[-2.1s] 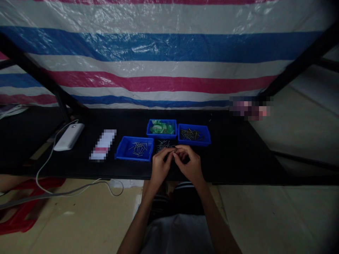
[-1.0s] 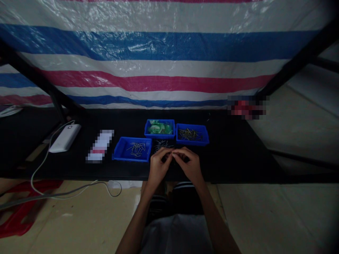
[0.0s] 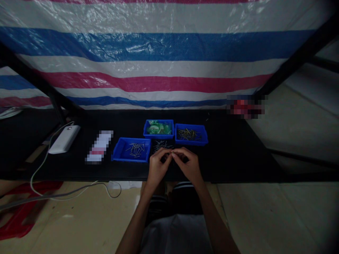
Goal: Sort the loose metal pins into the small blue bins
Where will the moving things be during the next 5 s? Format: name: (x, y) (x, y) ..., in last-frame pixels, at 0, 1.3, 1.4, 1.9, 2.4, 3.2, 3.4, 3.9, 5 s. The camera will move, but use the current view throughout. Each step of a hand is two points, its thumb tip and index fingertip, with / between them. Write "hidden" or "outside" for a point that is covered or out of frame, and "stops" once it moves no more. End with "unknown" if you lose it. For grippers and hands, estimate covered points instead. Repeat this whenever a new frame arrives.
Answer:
thin metal pin: (172, 151) (172, 151) (171, 151) (188, 134) hidden hidden hidden hidden hidden
right hand: (173, 154)/(172, 153) (173, 154)/(171, 153) (174, 154)/(172, 153) (190, 135)/(198, 127) (182, 159)/(177, 154) (175, 156)/(174, 156) (174, 156)/(173, 157) (176, 156)/(173, 154) (176, 156)/(173, 154)

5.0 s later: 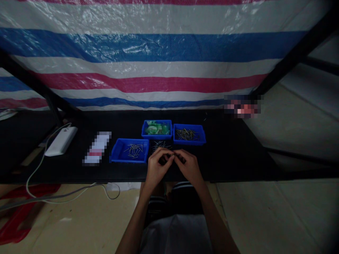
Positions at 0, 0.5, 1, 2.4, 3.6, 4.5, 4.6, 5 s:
left hand: (173, 156)/(174, 155) (173, 156)/(174, 155) (173, 156)/(174, 155) (168, 152)/(171, 155) (171, 155)/(171, 155) stops

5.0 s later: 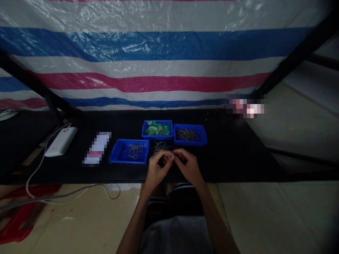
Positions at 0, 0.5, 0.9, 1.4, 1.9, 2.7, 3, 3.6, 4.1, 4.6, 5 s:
thin metal pin: (173, 155) (173, 156) (173, 155) (173, 155) (173, 156) (173, 156) (173, 156) (172, 155) (168, 148) (167, 150) hidden
left hand: (173, 157)/(173, 157) (173, 157)/(174, 157) (174, 158)/(175, 158) (173, 157)/(174, 157) (173, 157)/(174, 157) (173, 157)/(174, 157) (173, 157)/(173, 158) (172, 157)/(173, 158) (169, 154)/(172, 154) stops
right hand: (174, 156)/(171, 154) (173, 157)/(172, 155) (173, 157)/(172, 155) (174, 156)/(171, 155) (174, 156)/(172, 155) (174, 157)/(171, 155) (173, 157)/(171, 155) (173, 157)/(171, 155) (170, 151)/(169, 151) (171, 152)/(168, 151) (174, 166)/(172, 160)

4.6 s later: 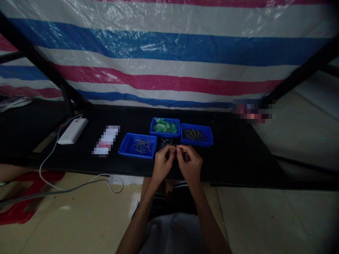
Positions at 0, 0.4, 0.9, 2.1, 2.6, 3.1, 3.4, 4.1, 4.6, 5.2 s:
thin metal pin: hidden hidden (180, 155) (177, 152) (177, 152) (177, 153) (177, 152) (178, 152) (177, 152) (184, 148)
right hand: (178, 149)/(175, 148) (179, 163)/(178, 157) (182, 158)/(181, 158) (180, 154)/(178, 154) (179, 154)/(178, 153) (178, 154)/(178, 153) (179, 154)/(178, 153) (178, 154)/(178, 153) (178, 154)/(178, 153) (185, 151)/(184, 151)

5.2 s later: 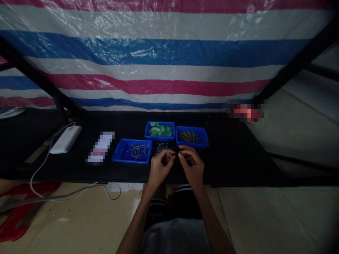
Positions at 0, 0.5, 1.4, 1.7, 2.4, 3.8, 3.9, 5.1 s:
thin metal pin: (179, 152) (192, 144) hidden hidden hidden hidden hidden hidden
thin metal pin: hidden hidden (174, 153) (175, 155) (176, 155) (175, 156) (175, 155) (188, 136)
right hand: (180, 154)/(180, 154) (192, 147)/(192, 144) (175, 156)/(172, 155) (175, 157)/(169, 157) (176, 157)/(172, 155) (176, 157)/(172, 155) (176, 157)/(172, 156) (190, 140)/(190, 141)

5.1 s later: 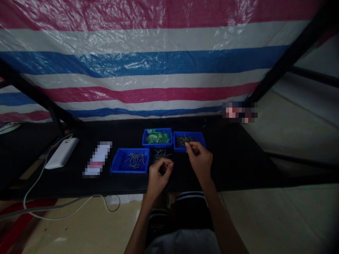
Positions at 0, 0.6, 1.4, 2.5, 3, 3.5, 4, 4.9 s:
thin metal pin: hidden (173, 161) (177, 161) (171, 163) (172, 163) (172, 163) (172, 163) (184, 148)
left hand: (173, 163)/(173, 166) (169, 161)/(170, 161) (174, 163)/(178, 160) (172, 165)/(175, 159) (172, 164)/(173, 164) stops
right hand: (187, 145)/(188, 147) (176, 160)/(175, 161) (179, 162)/(179, 163) (173, 165)/(172, 166) (173, 164)/(173, 165) (173, 164)/(173, 165) (174, 165)/(173, 165) (185, 152)/(186, 148)

